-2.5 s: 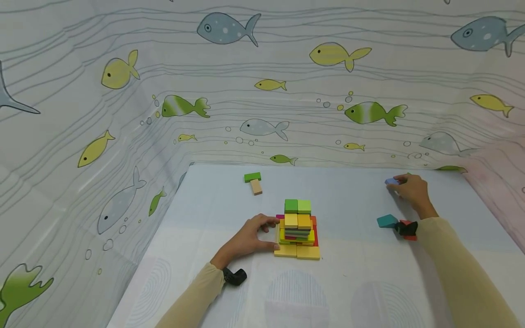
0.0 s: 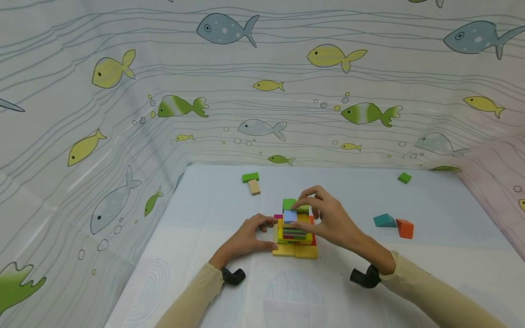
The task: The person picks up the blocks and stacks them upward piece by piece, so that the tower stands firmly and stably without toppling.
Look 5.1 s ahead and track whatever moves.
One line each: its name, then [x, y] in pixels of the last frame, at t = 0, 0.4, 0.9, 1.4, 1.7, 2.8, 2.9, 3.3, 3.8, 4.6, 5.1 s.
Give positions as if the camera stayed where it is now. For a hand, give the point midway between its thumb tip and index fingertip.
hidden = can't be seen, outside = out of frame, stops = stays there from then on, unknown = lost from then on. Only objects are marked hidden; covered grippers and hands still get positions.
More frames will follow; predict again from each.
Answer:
green square block: [404, 178] [404, 178] [404, 178] [403, 178] [400, 181] [336, 195] [331, 201] [313, 213] [304, 217] stops
right hand: [291, 217] [341, 179] [399, 172] [403, 179] [400, 183] [337, 199] [331, 203] [314, 217] [304, 221] [314, 224] [309, 238]

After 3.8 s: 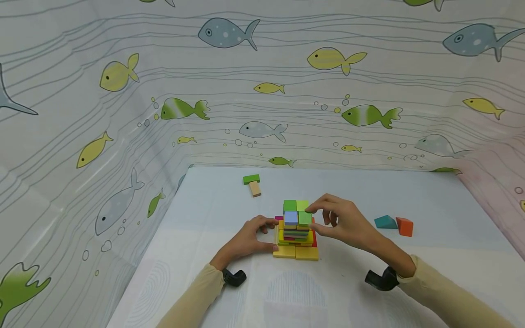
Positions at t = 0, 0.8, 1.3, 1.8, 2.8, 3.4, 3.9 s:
left hand: [274, 237] [274, 237] [274, 236] [273, 235] [252, 190] [247, 196] [254, 194]
right hand: [305, 222] [315, 225] [310, 239] stops

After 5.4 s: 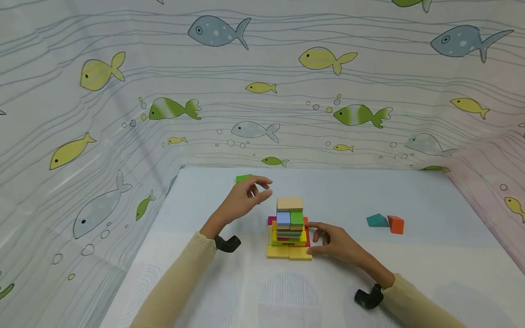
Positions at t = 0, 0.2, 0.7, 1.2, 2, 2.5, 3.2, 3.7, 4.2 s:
green rectangular block: [244, 179] [244, 179] [244, 179] [245, 180] [250, 192] [259, 202] [285, 216] [290, 217] [291, 215]
left hand: [266, 190] [251, 183] [238, 180] [236, 182] [240, 196] [249, 207] [273, 222] [278, 224] [273, 219]

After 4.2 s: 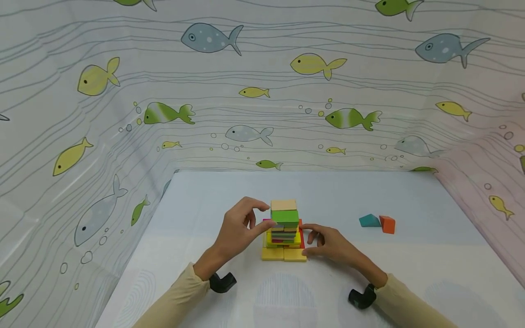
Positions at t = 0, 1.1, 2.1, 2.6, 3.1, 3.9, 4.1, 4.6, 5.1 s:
orange triangular block: [387, 224] [387, 224] [387, 222] [391, 217] [360, 200] [294, 195] [286, 199] stops
left hand: [267, 220] [262, 240] stops
right hand: [297, 242] [345, 223] [386, 224] [393, 223] [364, 203] [298, 198] [288, 201] [283, 203] [332, 198]

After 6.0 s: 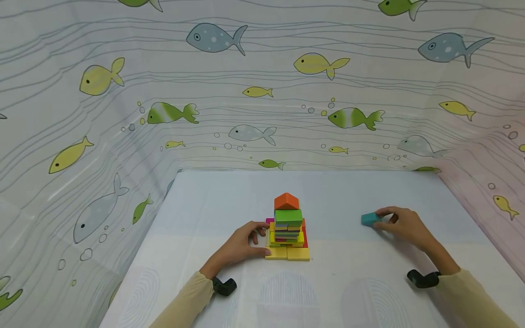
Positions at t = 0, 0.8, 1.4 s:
teal triangular block: [371, 219] [339, 200] [298, 209]
right hand: [373, 221] [342, 206] [298, 215]

